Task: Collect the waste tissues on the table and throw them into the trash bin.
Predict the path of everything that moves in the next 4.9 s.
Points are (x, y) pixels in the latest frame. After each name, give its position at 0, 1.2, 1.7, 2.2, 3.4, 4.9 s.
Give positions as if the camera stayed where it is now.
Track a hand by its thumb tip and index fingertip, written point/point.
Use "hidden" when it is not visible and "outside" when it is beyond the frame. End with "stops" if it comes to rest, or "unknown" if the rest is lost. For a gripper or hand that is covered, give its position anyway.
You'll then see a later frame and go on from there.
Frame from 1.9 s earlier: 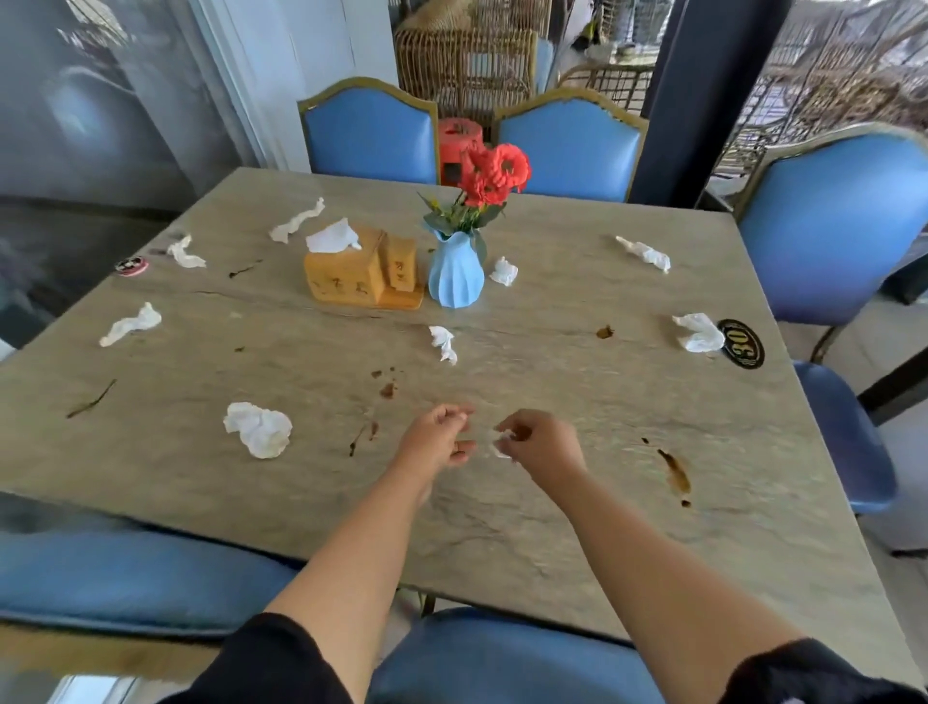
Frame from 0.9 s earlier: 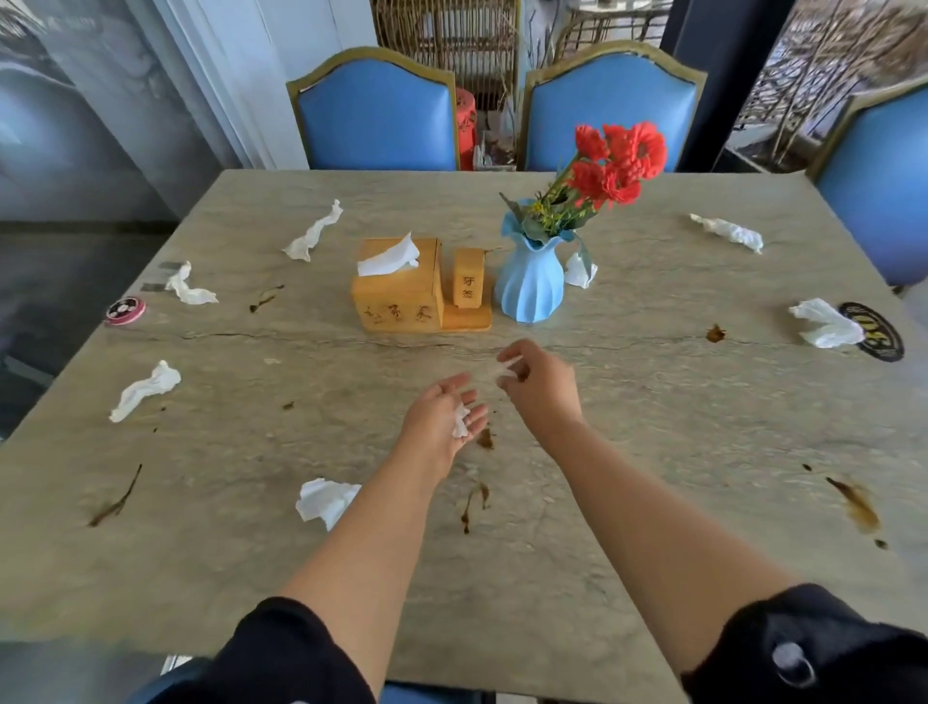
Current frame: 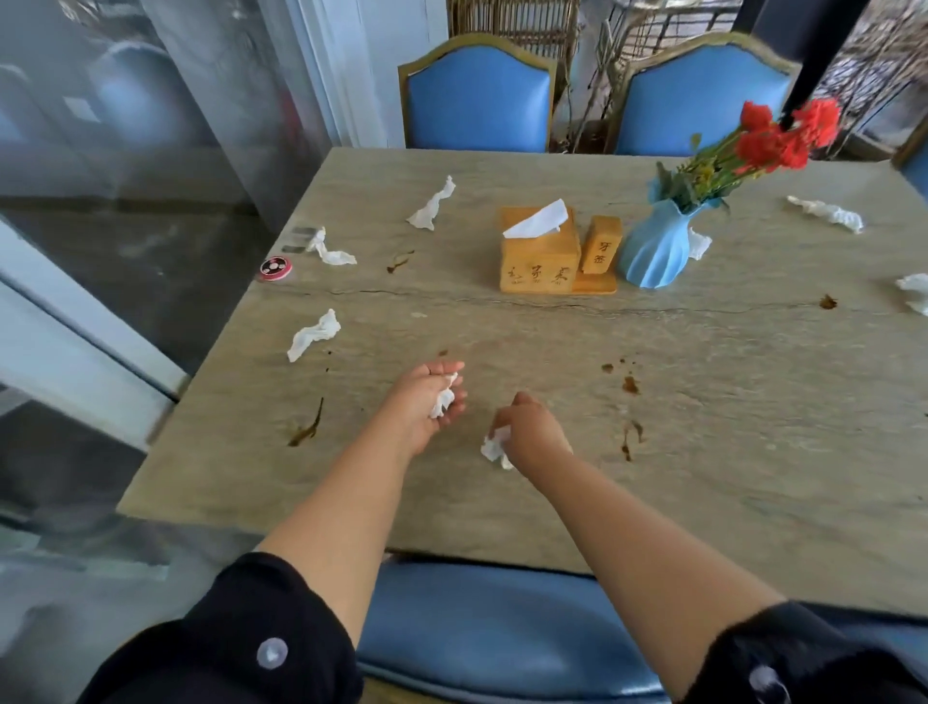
large crumpled white tissue: (497, 447) (285, 312) hidden hidden hidden hidden
long twisted white tissue: (313, 335) (303, 340) (313, 256) hidden hidden hidden
bent crumpled white tissue: (329, 251) (329, 251) (329, 251) (332, 263) (397, 216) hidden
left hand: (453, 380)/(462, 366) (280, 302)/(286, 282) (313, 242)/(325, 244) (306, 214)/(304, 202) (388, 196)/(388, 193) (772, 398)/(783, 379)
right hand: (508, 438)/(495, 426) (302, 343)/(313, 327) (325, 263)/(329, 242) (335, 254)/(317, 240) (429, 218)/(425, 213) (835, 483)/(764, 425)

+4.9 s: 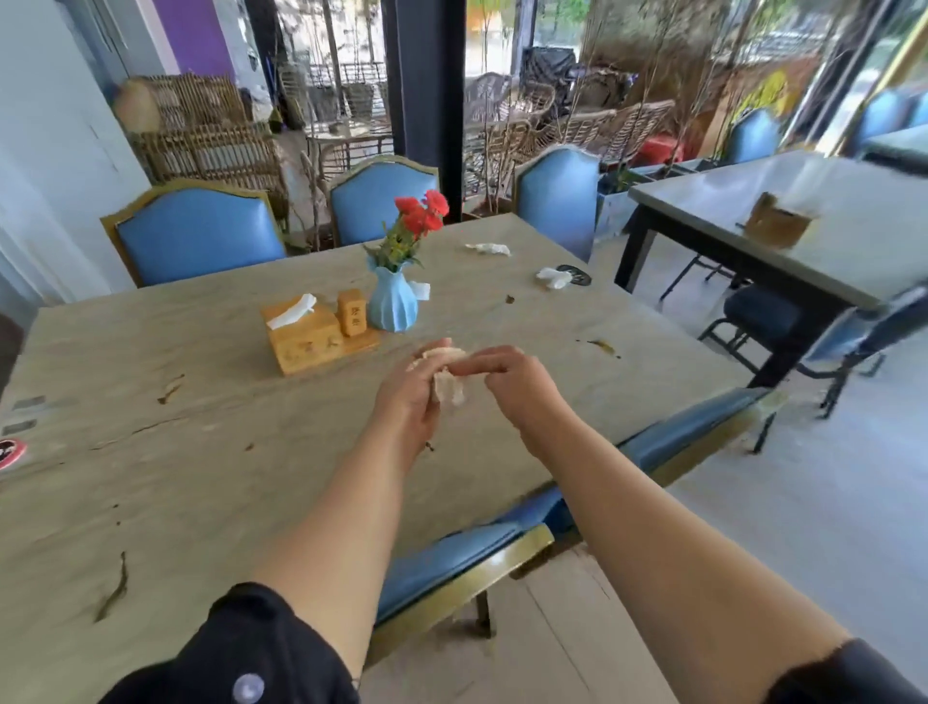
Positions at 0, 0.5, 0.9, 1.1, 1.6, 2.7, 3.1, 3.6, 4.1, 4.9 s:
wide crumpled white tissue: (554, 277) (554, 277) (554, 277) (554, 277) (554, 277) (554, 277) (554, 277) (546, 275) (506, 256) (472, 263)
small balled white tissue: (420, 290) (420, 290) (420, 290) (420, 290) (420, 290) (420, 290) (420, 290) (420, 290) (420, 290) (456, 258)
left hand: (454, 353)/(454, 341) (671, 302)/(657, 273) unknown
right hand: (496, 381)/(451, 367) (699, 297)/(643, 312) (732, 260)/(706, 272) (761, 260)/(750, 263) (758, 279)/(753, 279) (675, 307)/(666, 309) (638, 253)/(629, 255) (569, 247)/(564, 244) (502, 255)/(502, 256) (467, 262)/(463, 259)

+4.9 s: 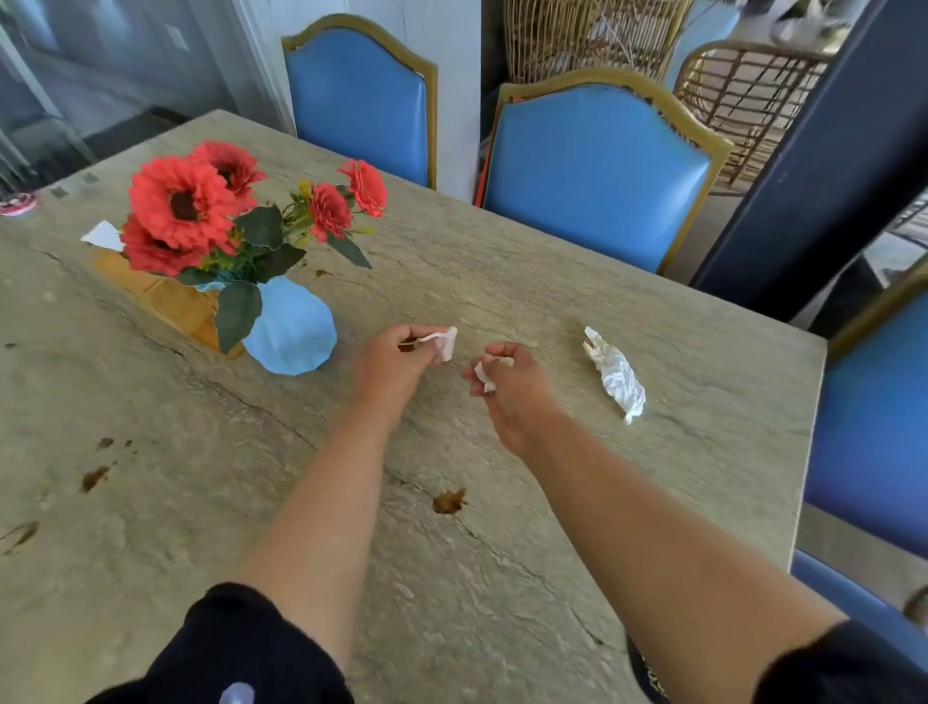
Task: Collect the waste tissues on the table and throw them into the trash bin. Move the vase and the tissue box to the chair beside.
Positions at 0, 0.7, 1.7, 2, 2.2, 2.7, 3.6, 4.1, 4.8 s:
wide crumpled white tissue: (489, 373) (676, 412) hidden hidden hidden hidden hidden hidden hidden
rolled crumpled white tissue: (616, 375) (619, 380) outside outside outside outside hidden hidden hidden
left hand: (441, 336)/(443, 331) (621, 385)/(624, 353) outside outside outside outside outside outside outside
right hand: (486, 363)/(483, 352) (681, 374)/(664, 378) outside outside outside outside outside outside outside/(108, 675)

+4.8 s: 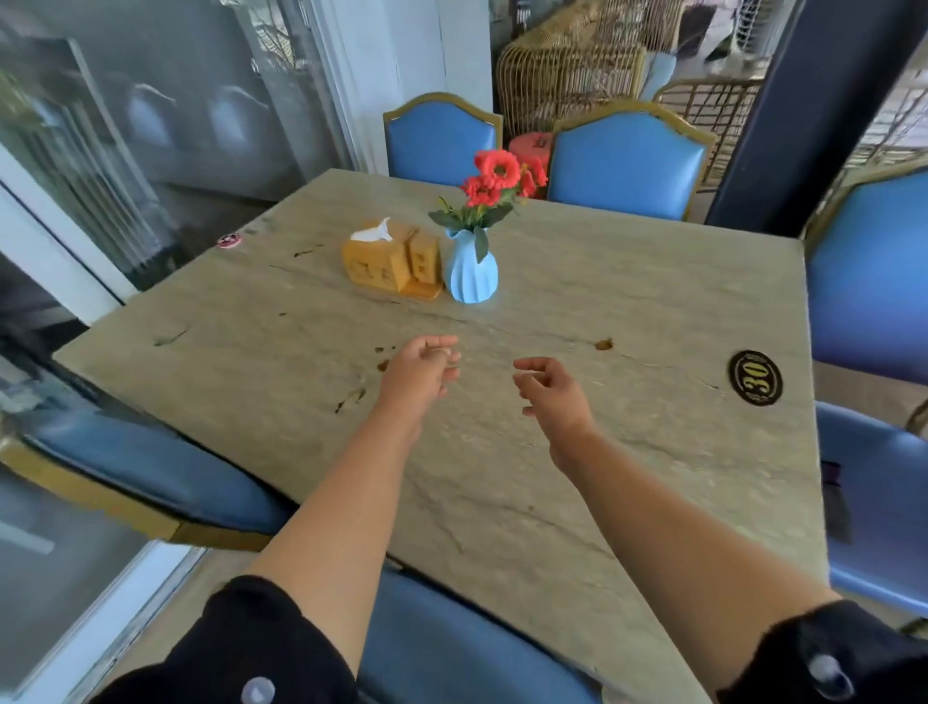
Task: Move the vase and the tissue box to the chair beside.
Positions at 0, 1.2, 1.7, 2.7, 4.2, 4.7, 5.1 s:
blue vase with red flowers: (470, 266) (479, 276) (632, 333) outside (864, 402) stops
left hand: (443, 350)/(459, 341) (448, 285)/(457, 267) (572, 328)/(596, 311) (921, 401)/outside (873, 415)/(882, 401) (776, 389)/(798, 373) (530, 390)/(550, 370)
right hand: (518, 374)/(516, 367) (460, 298)/(503, 262) (594, 366)/(672, 326) outside (897, 446)/(904, 431) (841, 427)/(837, 402) (622, 421)/(628, 391)

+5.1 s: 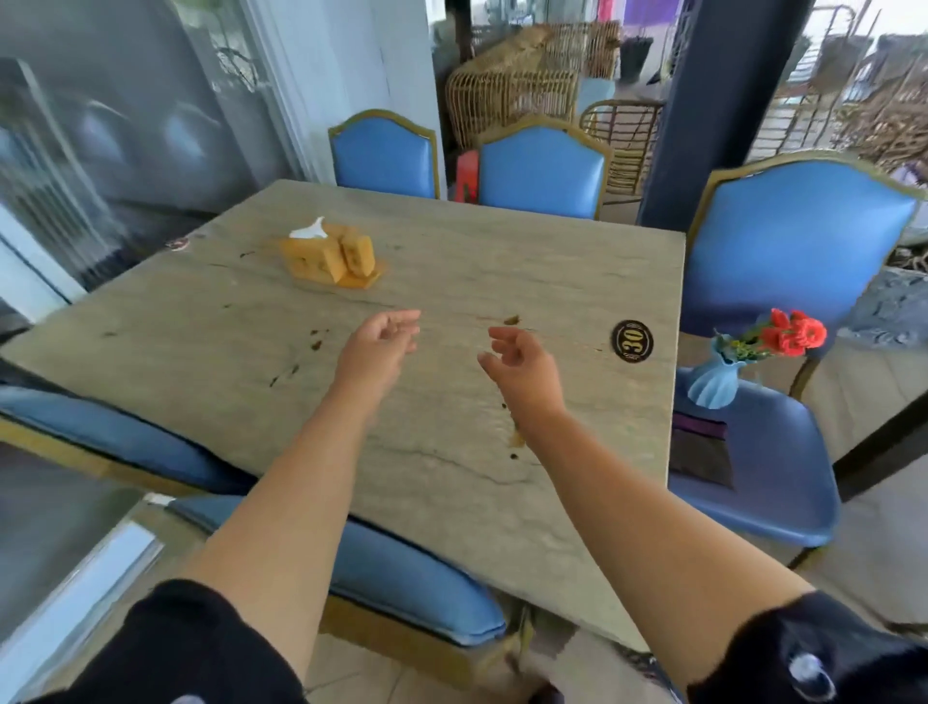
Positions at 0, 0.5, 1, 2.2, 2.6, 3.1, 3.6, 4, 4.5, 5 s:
wooden tissue box: (328, 255) (328, 255) (328, 255) (390, 266) (553, 347) (767, 414) (859, 399) (831, 426) (778, 450) (778, 450)
left hand: (404, 330)/(421, 314) (258, 274)/(267, 260) (267, 258)/(262, 244) (354, 247)/(353, 248) (515, 321)/(502, 316) (739, 388)/(709, 373) (859, 379)/(821, 367) (870, 414)/(800, 397) (813, 465)/(753, 447) (771, 433)/(756, 427)
right hand: (479, 353)/(489, 333) (342, 293)/(354, 279) (304, 269)/(327, 258) (379, 263)/(408, 268) (545, 352)/(568, 356) (800, 429)/(821, 435) (913, 410)/(926, 411) (888, 425)/(887, 417) (836, 456)/(828, 442) (808, 463)/(827, 448)

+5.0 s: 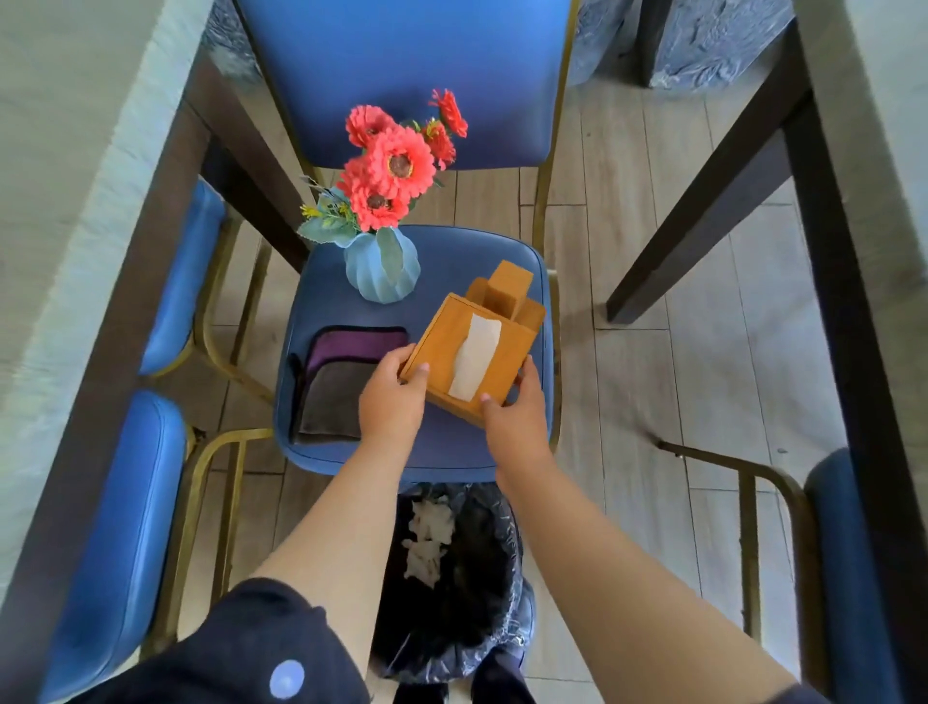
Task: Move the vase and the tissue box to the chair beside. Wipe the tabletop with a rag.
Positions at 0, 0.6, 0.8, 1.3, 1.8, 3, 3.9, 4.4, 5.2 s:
gray and purple rag: (339, 380) (339, 380) (339, 380) (335, 379) (213, 547) outside outside outside outside
left hand: (424, 359)/(417, 344) (361, 408)/(353, 382) (331, 430)/(337, 392) (356, 436)/(342, 376) (120, 545)/(155, 490) outside outside outside outside
right hand: (481, 391)/(519, 348) (450, 457)/(451, 443) (405, 430)/(411, 415) (349, 400)/(360, 390) (272, 500)/(247, 449) outside outside outside outside

